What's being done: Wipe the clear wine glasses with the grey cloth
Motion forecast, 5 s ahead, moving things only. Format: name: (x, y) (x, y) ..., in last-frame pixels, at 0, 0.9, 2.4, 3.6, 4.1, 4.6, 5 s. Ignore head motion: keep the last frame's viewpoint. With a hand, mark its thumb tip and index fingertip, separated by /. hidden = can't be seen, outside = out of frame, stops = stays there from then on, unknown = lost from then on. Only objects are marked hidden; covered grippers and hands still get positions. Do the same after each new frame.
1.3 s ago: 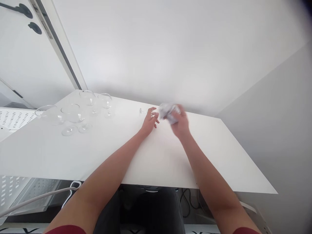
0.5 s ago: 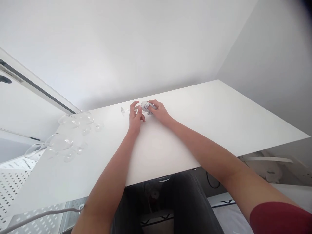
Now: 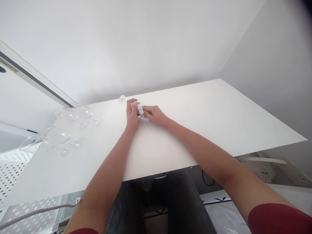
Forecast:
grey cloth: (141, 112) (142, 107) (141, 109) (144, 102) (156, 95) (160, 94) (147, 102)
clear wine glass: (132, 105) (132, 101) (132, 105) (134, 102) (148, 97) (155, 101) (135, 96)
left hand: (137, 101)/(138, 101) (137, 102)/(139, 97) (138, 102)/(136, 101) (130, 99)/(136, 100) (148, 108)/(143, 95) (151, 110)/(151, 109) (144, 105)/(142, 108)
right hand: (144, 110)/(142, 115) (143, 112)/(137, 106) (140, 113)/(136, 102) (145, 107)/(144, 104) (160, 93)/(160, 94) (168, 90)/(166, 90) (147, 105)/(145, 103)

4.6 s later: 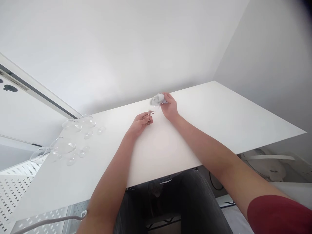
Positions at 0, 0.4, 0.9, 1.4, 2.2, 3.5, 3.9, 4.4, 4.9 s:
grey cloth: (158, 99) (145, 108) (153, 104) (149, 107) (150, 99) (143, 105) (144, 116) (143, 120) (138, 120)
clear wine glass: (154, 106) (135, 103) (130, 103) (136, 103) (144, 103) (138, 106) (135, 114) (131, 113) (130, 113)
left hand: (150, 115)/(150, 114) (143, 111)/(141, 114) (140, 109)/(138, 113) (141, 108)/(141, 114) (148, 112)/(147, 119) (146, 111)/(144, 110) (135, 107)/(138, 106) (127, 106)/(135, 106) (128, 106)/(132, 106)
right hand: (164, 95)/(163, 96) (146, 110)/(144, 109) (153, 100)/(153, 102) (152, 100)/(153, 108) (155, 97)/(145, 98) (142, 107)/(143, 110) (141, 110)/(140, 110) (139, 114)/(139, 119) (137, 119)/(143, 118)

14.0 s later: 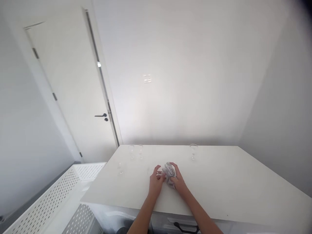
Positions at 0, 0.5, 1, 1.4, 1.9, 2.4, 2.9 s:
grey cloth: (170, 174) (170, 173) (171, 173) (174, 174) (174, 174) (179, 171) (184, 170)
clear wine glass: (159, 172) (162, 173) (163, 172) (163, 174) (163, 175) (168, 173) (175, 173)
left hand: (164, 173)/(161, 167) (169, 176)/(165, 168) (169, 176)/(165, 168) (169, 176)/(165, 168) (168, 175)/(166, 171) (168, 173)/(166, 168) (172, 179)/(171, 180)
right hand: (171, 180)/(170, 165) (175, 182)/(171, 165) (176, 182)/(172, 165) (171, 179)/(172, 170) (172, 178)/(170, 168) (177, 171)/(178, 167) (183, 167)/(183, 165)

